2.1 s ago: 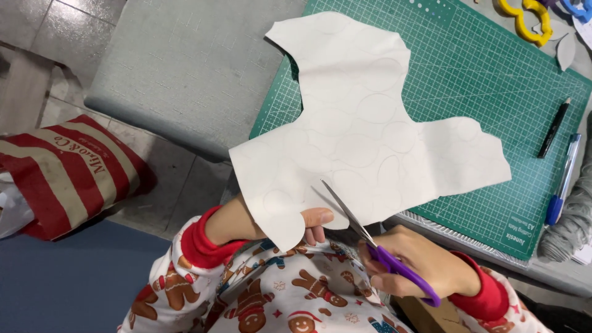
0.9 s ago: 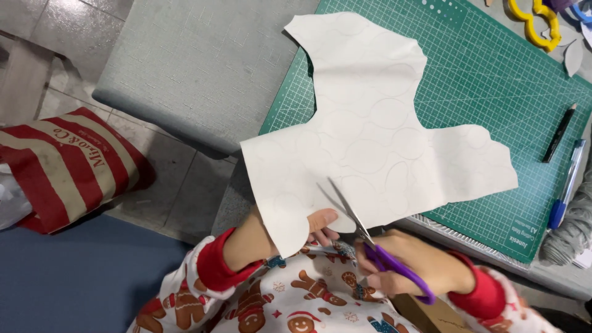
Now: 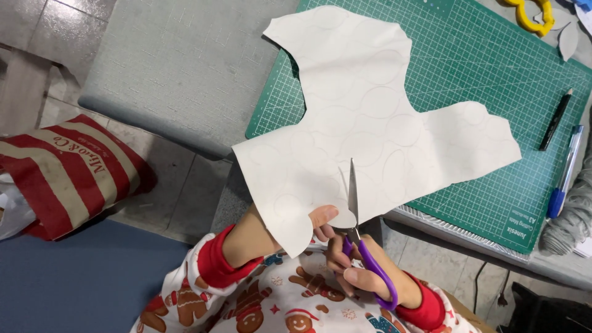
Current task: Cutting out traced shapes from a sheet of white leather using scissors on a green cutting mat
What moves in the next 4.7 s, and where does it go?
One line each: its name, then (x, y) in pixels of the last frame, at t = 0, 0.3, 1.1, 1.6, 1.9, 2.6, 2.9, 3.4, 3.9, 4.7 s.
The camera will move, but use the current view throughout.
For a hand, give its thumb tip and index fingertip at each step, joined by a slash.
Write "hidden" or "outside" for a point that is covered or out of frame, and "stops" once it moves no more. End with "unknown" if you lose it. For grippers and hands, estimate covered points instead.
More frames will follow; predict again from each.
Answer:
purple-handled scissors: (357, 238) (361, 237) (368, 241) (375, 235) (374, 229) (374, 220) (374, 220) (374, 225) (374, 247) (384, 249)
white leather sheet with traced shapes: (363, 132) (364, 134) (364, 139) (365, 138) (367, 141) (367, 137) (367, 137) (371, 137) (402, 151) (402, 148)
left hand: (339, 215)/(333, 239) (338, 213)/(330, 239) (331, 214)/(318, 241) (332, 213)/(325, 243) (334, 218)/(323, 245) (331, 217)/(332, 229) (330, 218)/(333, 229) (328, 212)/(326, 233) (345, 279)/(354, 245) (358, 227)/(352, 199)
right hand: (343, 273)/(348, 267) (347, 272)/(364, 267) (365, 277)/(383, 278) (372, 276)/(394, 278) (379, 271)/(404, 258) (388, 258)/(409, 242) (389, 254)/(409, 236) (380, 265)/(400, 258) (374, 281)/(340, 233) (381, 275)/(333, 244)

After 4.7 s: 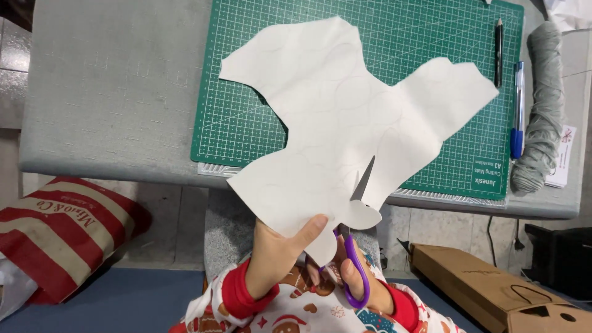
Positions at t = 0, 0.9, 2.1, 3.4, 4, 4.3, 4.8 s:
purple-handled scissors: (348, 235) (351, 230) (337, 229) (281, 233) (393, 65) (386, 47) (442, 197)
white leather sheet with traced shapes: (346, 131) (343, 129) (329, 135) (304, 131) (280, 139) (293, 137) (338, 139)
left hand: (323, 219)/(314, 193) (316, 212)/(313, 188) (282, 213)/(288, 189) (247, 179)/(251, 210) (204, 160)/(218, 153) (226, 132)/(227, 148) (278, 111)/(248, 140)
right hand: (344, 262)/(302, 242) (349, 258)/(345, 263) (341, 262)/(348, 262) (281, 277)/(285, 270) (360, 94)/(378, 91) (366, 101)/(392, 86) (425, 231)/(416, 233)

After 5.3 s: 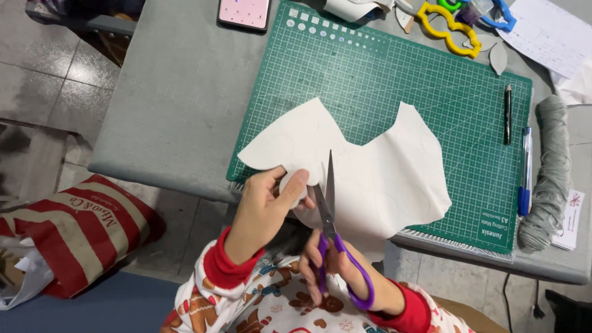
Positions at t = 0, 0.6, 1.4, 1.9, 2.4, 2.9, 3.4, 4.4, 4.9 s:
purple-handled scissors: (330, 230) (320, 238) (323, 238) (329, 239) (333, 235) (340, 236) (340, 234) (379, 222) (385, 203)
white leather sheet with traced shapes: (363, 178) (362, 191) (360, 189) (359, 190) (355, 187) (353, 187) (354, 186) (396, 168) (392, 168)
left hand: (306, 176)/(311, 194) (311, 207)/(315, 216) (309, 205)/(309, 222) (307, 208)/(292, 233) (304, 204)/(283, 235) (303, 203)/(275, 233) (305, 173)/(319, 147) (359, 155)/(327, 195) (357, 176)/(318, 124)
right hand: (342, 255)/(320, 264) (319, 263)/(289, 262) (317, 267)/(305, 266) (322, 270)/(323, 270) (333, 270)/(330, 265) (339, 272)/(345, 269) (332, 272)/(335, 264) (377, 263)/(378, 254) (380, 246)/(374, 236)

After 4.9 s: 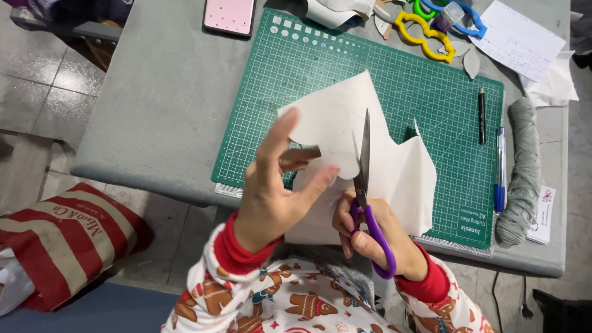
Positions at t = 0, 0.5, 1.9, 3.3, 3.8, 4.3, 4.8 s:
purple-handled scissors: (362, 199) (370, 203) (397, 195) (397, 178) stops
left hand: (335, 173)/(292, 121) (347, 164)/(373, 91) (357, 155)/(396, 112) (362, 161)/(402, 118) (364, 169)/(404, 120) (361, 175)/(400, 129) (360, 178)/(399, 132)
right hand: (355, 239)/(353, 232) (369, 250)/(365, 237) (390, 238)/(401, 228) (398, 231)/(414, 203) (398, 227)/(419, 203) (400, 231)/(424, 204) (400, 228)/(424, 204)

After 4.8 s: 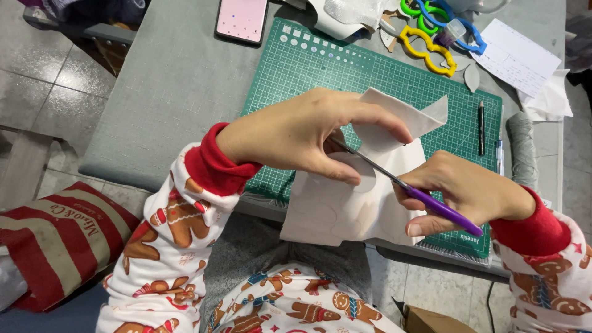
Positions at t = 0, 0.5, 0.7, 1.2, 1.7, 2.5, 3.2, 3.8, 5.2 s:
purple-handled scissors: (402, 185) (379, 197) (361, 214) (329, 226) (325, 223) (316, 229) (318, 233) (320, 235) (334, 249)
white leather sheet with traced shapes: (365, 172) (361, 177) (360, 182) (351, 189) (350, 185) (344, 187) (347, 188) (351, 191) (383, 204)
left hand: (368, 183)/(408, 140) (344, 166)/(365, 117) (339, 187)/(337, 113) (301, 182)/(305, 161) (295, 187)/(303, 190) (292, 194)/(301, 182) (297, 200)/(308, 184) (299, 200)/(314, 189) (327, 217)/(330, 220)
right hand: (404, 233)/(427, 210) (384, 236)/(382, 238) (360, 255)/(364, 254) (320, 263)/(331, 261) (319, 260)/(329, 257) (304, 263)/(320, 262) (304, 266)/(327, 263) (304, 266)/(331, 269) (328, 272)/(311, 276)

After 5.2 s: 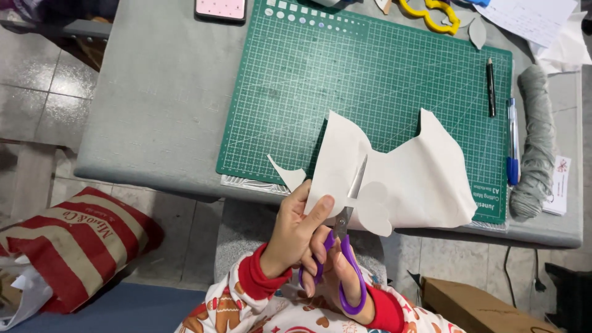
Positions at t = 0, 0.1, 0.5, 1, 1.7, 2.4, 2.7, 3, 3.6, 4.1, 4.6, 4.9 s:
purple-handled scissors: (340, 230) (342, 230) (345, 231) (345, 225) (349, 228) (353, 228) (352, 227) (342, 220) (351, 213) (359, 215) (366, 216) (367, 211)
left hand: (330, 198)/(334, 201) (333, 201)/(335, 205) (329, 199)/(339, 192) (328, 198)/(338, 191) (323, 195)/(334, 192) (323, 204)/(327, 207) (315, 197)/(302, 210) (327, 179)/(324, 200) (328, 177)/(324, 202) (329, 179)/(324, 198) (335, 182)/(330, 197) (342, 184)/(345, 197)
right hand: (337, 254)/(320, 260) (338, 255)/(321, 260) (341, 255)/(329, 264) (341, 251)/(330, 257) (343, 254)/(340, 260) (350, 259)/(343, 262) (345, 263)/(344, 259) (326, 253)/(334, 249) (347, 250)/(347, 250) (353, 252)/(359, 254) (360, 257)/(374, 249) (365, 255)/(368, 242)

